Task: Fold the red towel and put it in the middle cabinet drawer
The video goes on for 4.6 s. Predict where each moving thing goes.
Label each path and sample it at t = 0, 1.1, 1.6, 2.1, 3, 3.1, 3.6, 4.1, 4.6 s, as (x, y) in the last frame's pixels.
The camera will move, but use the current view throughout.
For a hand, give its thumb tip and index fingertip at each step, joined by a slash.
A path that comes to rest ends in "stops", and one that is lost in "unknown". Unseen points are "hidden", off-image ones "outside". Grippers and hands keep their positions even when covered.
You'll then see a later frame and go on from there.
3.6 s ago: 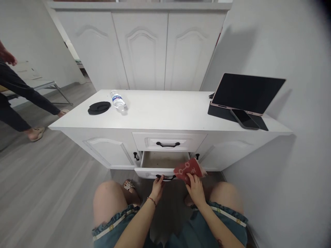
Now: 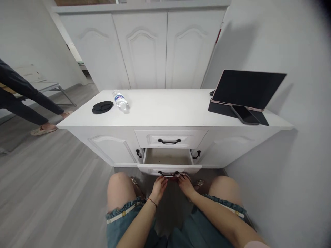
red patterned towel: (172, 178) (184, 172) (166, 169) (165, 168) (192, 173) (192, 173) (188, 176) (184, 182) (180, 188)
white drawer with black handle: (169, 171) (169, 171) (169, 171) (169, 171) (170, 170) (170, 170) (170, 169) (171, 165) (172, 157)
left hand: (164, 178)/(163, 176) (166, 174)/(167, 174) (163, 175)/(165, 173) (161, 176)/(164, 174) (165, 174)/(164, 175) (165, 174)/(164, 175) (165, 173)/(164, 175) (165, 170)/(165, 172) (164, 163)/(165, 165)
right hand: (180, 183)/(178, 182) (186, 179)/(181, 172) (167, 179)/(162, 174) (168, 177)/(163, 172) (193, 180)/(193, 172) (192, 180)/(193, 172) (183, 177)/(185, 175) unknown

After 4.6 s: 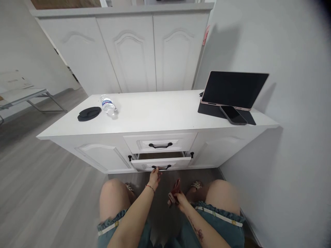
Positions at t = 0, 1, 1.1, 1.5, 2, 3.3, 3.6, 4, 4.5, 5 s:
red patterned towel: (175, 192) (172, 201) (171, 200) (172, 200) (174, 200) hidden (178, 194) (191, 186) (179, 147) (144, 160)
white drawer with black handle: (161, 164) (162, 156) (162, 162) (162, 162) (162, 162) (162, 162) (162, 162) (162, 162) hidden hidden
white drawer with black handle: (160, 143) (160, 143) (160, 143) (160, 143) (160, 143) (160, 144) (161, 149) (161, 158) (162, 172) (163, 182)
left hand: (158, 168)/(158, 169) (158, 160)/(159, 161) (159, 164)/(159, 166) (162, 207)/(160, 205) (164, 219)/(162, 217) (157, 147)/(156, 148) (157, 152)/(156, 154) (157, 162)/(157, 163) (158, 177)/(157, 177) (158, 189)/(158, 188)
right hand: (173, 194)/(174, 191) (172, 203)/(171, 198) (172, 202)/(171, 198) unknown

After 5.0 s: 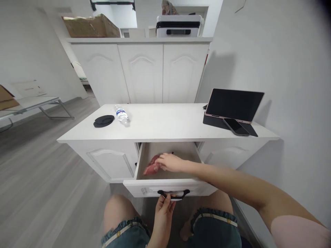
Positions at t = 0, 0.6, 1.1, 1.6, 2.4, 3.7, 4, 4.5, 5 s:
red patterned towel: (154, 166) (153, 174) (152, 161) (162, 157) (176, 151) (172, 176) (163, 175) (163, 162) hidden
left hand: (169, 195)/(168, 196) (170, 204)/(169, 203) (169, 203)/(169, 204) (170, 204)/(169, 204) (170, 203)/(170, 203) (170, 203)/(169, 202) (170, 203)/(170, 202) (170, 203)/(170, 202) (170, 198)/(170, 199)
right hand: (161, 166)/(155, 165) (160, 182)/(154, 182) (158, 166)/(151, 166) unknown

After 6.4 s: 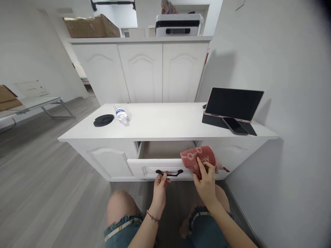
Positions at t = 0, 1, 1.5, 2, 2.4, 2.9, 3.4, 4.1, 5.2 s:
red patterned towel: (199, 159) (154, 161) (149, 168) (144, 175) (151, 179) (176, 180) (198, 176) (194, 166) (162, 169)
left hand: (166, 174)/(167, 175) (162, 177)/(164, 175) (157, 183)/(164, 180) (151, 195)/(153, 197) (148, 188)/(150, 192) (159, 179)/(157, 180) (164, 173)/(162, 176) (166, 174)/(163, 177) (166, 178)/(164, 174)
right hand: (197, 172)/(198, 158) (154, 177)/(147, 164) unknown

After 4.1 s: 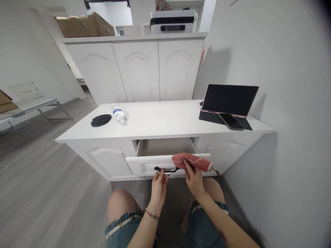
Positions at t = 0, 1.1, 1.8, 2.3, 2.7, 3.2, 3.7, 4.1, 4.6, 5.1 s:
red patterned towel: (191, 162) (160, 166) (193, 157) (203, 167) (196, 174) (186, 178) (172, 196) (173, 212) (170, 213) (171, 213)
white drawer with black handle: (168, 166) (168, 166) (168, 166) (168, 166) (168, 166) (168, 164) (167, 159) (166, 151) (166, 148) (165, 147)
left hand: (164, 171)/(161, 174) (164, 174)/(162, 171) (163, 171)/(160, 174) (163, 171)/(161, 173) (163, 171)/(160, 174) (163, 171)/(160, 173) (163, 164)/(160, 166) (163, 155)/(160, 159) (163, 150)/(160, 154) (163, 151)/(161, 154)
right hand: (187, 170)/(184, 160) (159, 175)/(155, 173) (184, 166)/(187, 156) (192, 168)/(203, 165) (188, 172)/(197, 171) (184, 175)/(193, 174) (173, 197)/(172, 190) (175, 208)/(173, 207) (173, 214)/(172, 212) (172, 214)/(172, 211)

